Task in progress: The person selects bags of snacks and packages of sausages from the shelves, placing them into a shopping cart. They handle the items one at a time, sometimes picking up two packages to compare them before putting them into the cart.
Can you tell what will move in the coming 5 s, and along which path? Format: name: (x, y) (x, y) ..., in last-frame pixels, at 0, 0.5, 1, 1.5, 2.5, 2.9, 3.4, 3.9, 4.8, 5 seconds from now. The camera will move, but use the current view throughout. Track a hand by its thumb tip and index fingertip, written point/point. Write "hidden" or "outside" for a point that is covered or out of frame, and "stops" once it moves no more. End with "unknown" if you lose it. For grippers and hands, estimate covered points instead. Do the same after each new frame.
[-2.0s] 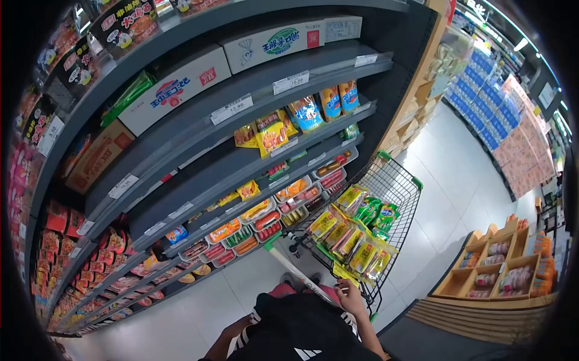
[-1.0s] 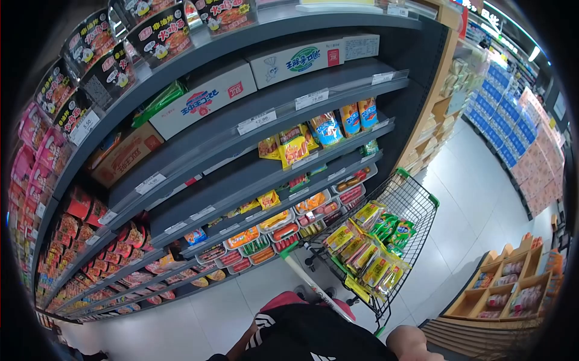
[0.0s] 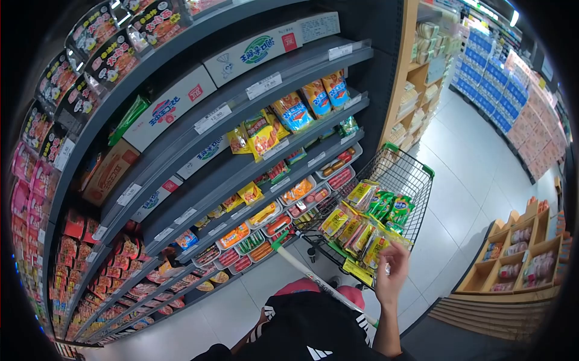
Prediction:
bunch of yellow sausage packs: (263, 134) (263, 134) (263, 134) (267, 134) (256, 129) (284, 192) (302, 256) (302, 264) (287, 253) (286, 255)
yellow sausage pack: (238, 140) (238, 140) (238, 140) (238, 140) (238, 140) (238, 140) (238, 140) (238, 147) (278, 251) (276, 252)
left hand: (276, 314)/(272, 306) (268, 314)/(270, 312) (280, 210)/(283, 204) (258, 132)/(246, 128) (247, 119)/(248, 121) (276, 201)/(279, 192) (272, 241)/(271, 221) (236, 148)/(228, 142) (264, 265)/(273, 253) (264, 272)/(269, 251)
right hand: (383, 258)/(392, 242) (357, 275)/(364, 269) (355, 272)/(366, 267) (357, 272)/(368, 267) (356, 273)/(367, 269) (323, 246)/(329, 236) (303, 260)/(305, 252) (303, 269)/(307, 260) (300, 253)/(300, 247) (306, 255)/(299, 250)

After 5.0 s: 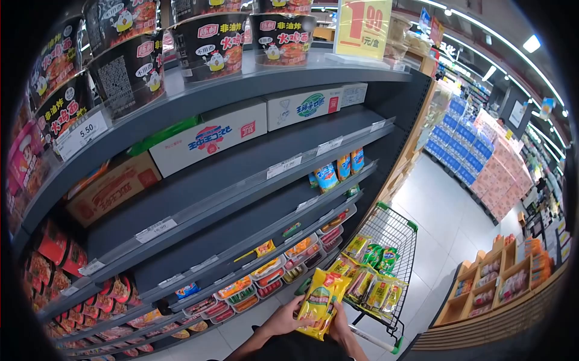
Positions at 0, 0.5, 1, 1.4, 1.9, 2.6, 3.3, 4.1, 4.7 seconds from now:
wire shopping cart with green trim: (375, 267) (375, 267) (375, 267) (375, 270) (376, 262) (376, 253) (378, 263) (379, 270) (391, 268)
bunch of yellow sausage packs: (326, 302) (333, 308) (356, 316) (385, 306) (388, 258) (373, 251) stops
yellow sausage pack: (316, 301) (326, 305) (342, 315) (374, 304) (381, 259) (366, 252) stops
left hand: (314, 320)/(310, 301) (331, 327)/(325, 295) (345, 312)/(343, 292) (331, 299)/(328, 295) (327, 304)/(322, 303) (327, 298)/(321, 299) (331, 296)/(323, 298) (332, 304)/(325, 304) (333, 225)/(331, 221)
right hand: (336, 301)/(324, 298) (332, 312)/(327, 305) (358, 318)/(348, 315) (387, 308)/(381, 304) (389, 257)/(390, 258) (366, 252)/(383, 256) (358, 320)/(374, 308) (358, 326)/(377, 312) (367, 325)/(373, 315)

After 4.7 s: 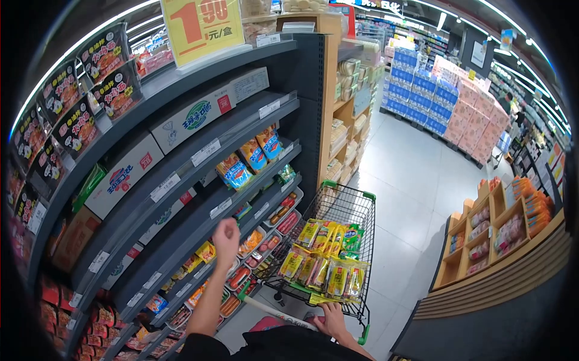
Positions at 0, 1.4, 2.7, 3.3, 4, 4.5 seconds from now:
orange and blue sausage pack: (233, 171) (230, 174) (276, 288) (280, 292) (266, 285) (241, 279)
orange and blue sausage pack: hidden (234, 178) (282, 252) (295, 259) (299, 273) (309, 297)
left hand: (236, 225)/(234, 222) (222, 164)/(214, 163) (267, 294)/(270, 275) (279, 294)/(282, 283) (266, 285)/(268, 279) (242, 280)/(244, 272)
right hand: (315, 317)/(319, 305) (327, 325)/(334, 319) (285, 290)/(296, 276) (289, 294)/(304, 280) (300, 291)/(312, 277) (303, 305)/(316, 293)

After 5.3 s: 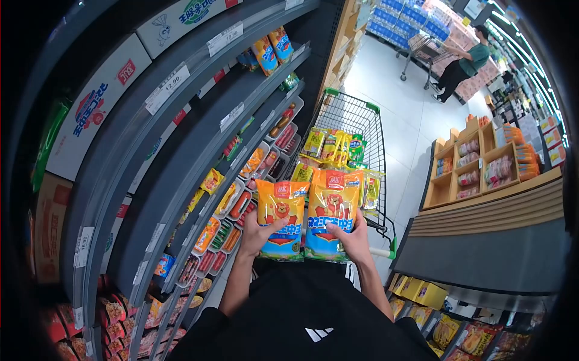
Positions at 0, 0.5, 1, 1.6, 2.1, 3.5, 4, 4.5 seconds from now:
wire shopping cart with green trim: (342, 161) (342, 161) (342, 161) (342, 161) (342, 161) (354, 161) stops
orange and blue sausage pack: (281, 219) (278, 222) (318, 218) (322, 192) (324, 179) stops
orange and blue sausage pack: (333, 215) (337, 220) (341, 234) (341, 202) (335, 180) (341, 185) stops
left hand: (286, 220)/(283, 207) (285, 224)/(281, 209) (336, 240)/(334, 220) (318, 219)/(310, 204) (292, 249)/(285, 242) (273, 56)/(250, 58) (267, 49)/(250, 51) (260, 50)/(247, 53)
right hand: (329, 225)/(340, 206) (335, 232)/(341, 213) (339, 244)/(352, 224) (346, 207)/(347, 197) (326, 183)/(349, 177) (379, 233)/(388, 225) stops

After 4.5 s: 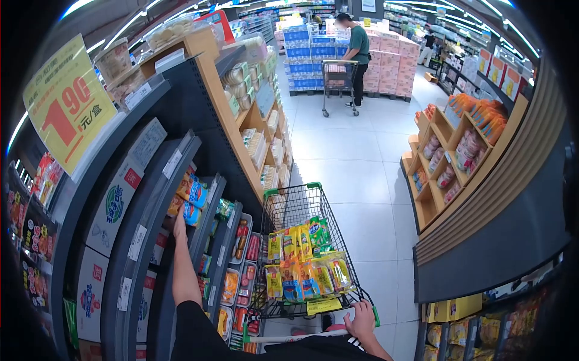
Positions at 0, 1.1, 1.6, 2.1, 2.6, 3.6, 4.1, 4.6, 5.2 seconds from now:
bunch of orange and blue sausage packs: (185, 211) (184, 212) (180, 218) (187, 226) (251, 276) (295, 339) (289, 345) (308, 337) (317, 285)
left hand: (183, 204)/(177, 206) (180, 206)/(180, 209) (165, 213)/(167, 211) (169, 228)/(180, 220) (230, 289)/(242, 279) outside/(265, 336) outside/(251, 344) (274, 359)/(262, 336) (256, 322)/(245, 315)
right hand: (350, 314)/(354, 306) (349, 316)/(354, 306) (348, 315)/(354, 305) (347, 316)/(353, 305) (321, 308)/(322, 301) outside/(283, 328) outside/(271, 339) (278, 359)/(288, 335) (288, 306)/(302, 286)

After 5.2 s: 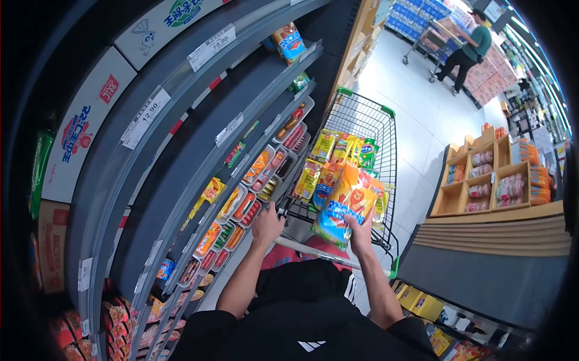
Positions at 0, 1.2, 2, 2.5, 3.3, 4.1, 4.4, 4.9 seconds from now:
wire shopping cart with green trim: (348, 167) (346, 170) (350, 174) (349, 167) (359, 145) (364, 133) stops
bunch of orange and blue sausage packs: (346, 206) (313, 181) (314, 163) stops
orange and blue sausage pack: (289, 42) (289, 42) (289, 42) (289, 42) (289, 42) (289, 42) (284, 43) (276, 45)
left hand: (283, 218)/(272, 205) (282, 217)/(273, 208) (293, 227)/(281, 217) (299, 211)/(284, 201) (320, 176)/(303, 166) (333, 115)/(328, 104) (279, 44)/(255, 36) (284, 43)/(268, 41)
right hand: (346, 215)/(363, 199) (310, 190)/(329, 179) (394, 258)/(407, 254) (400, 248)/(409, 246) (415, 214)/(422, 210) (425, 191)/(434, 186) stops

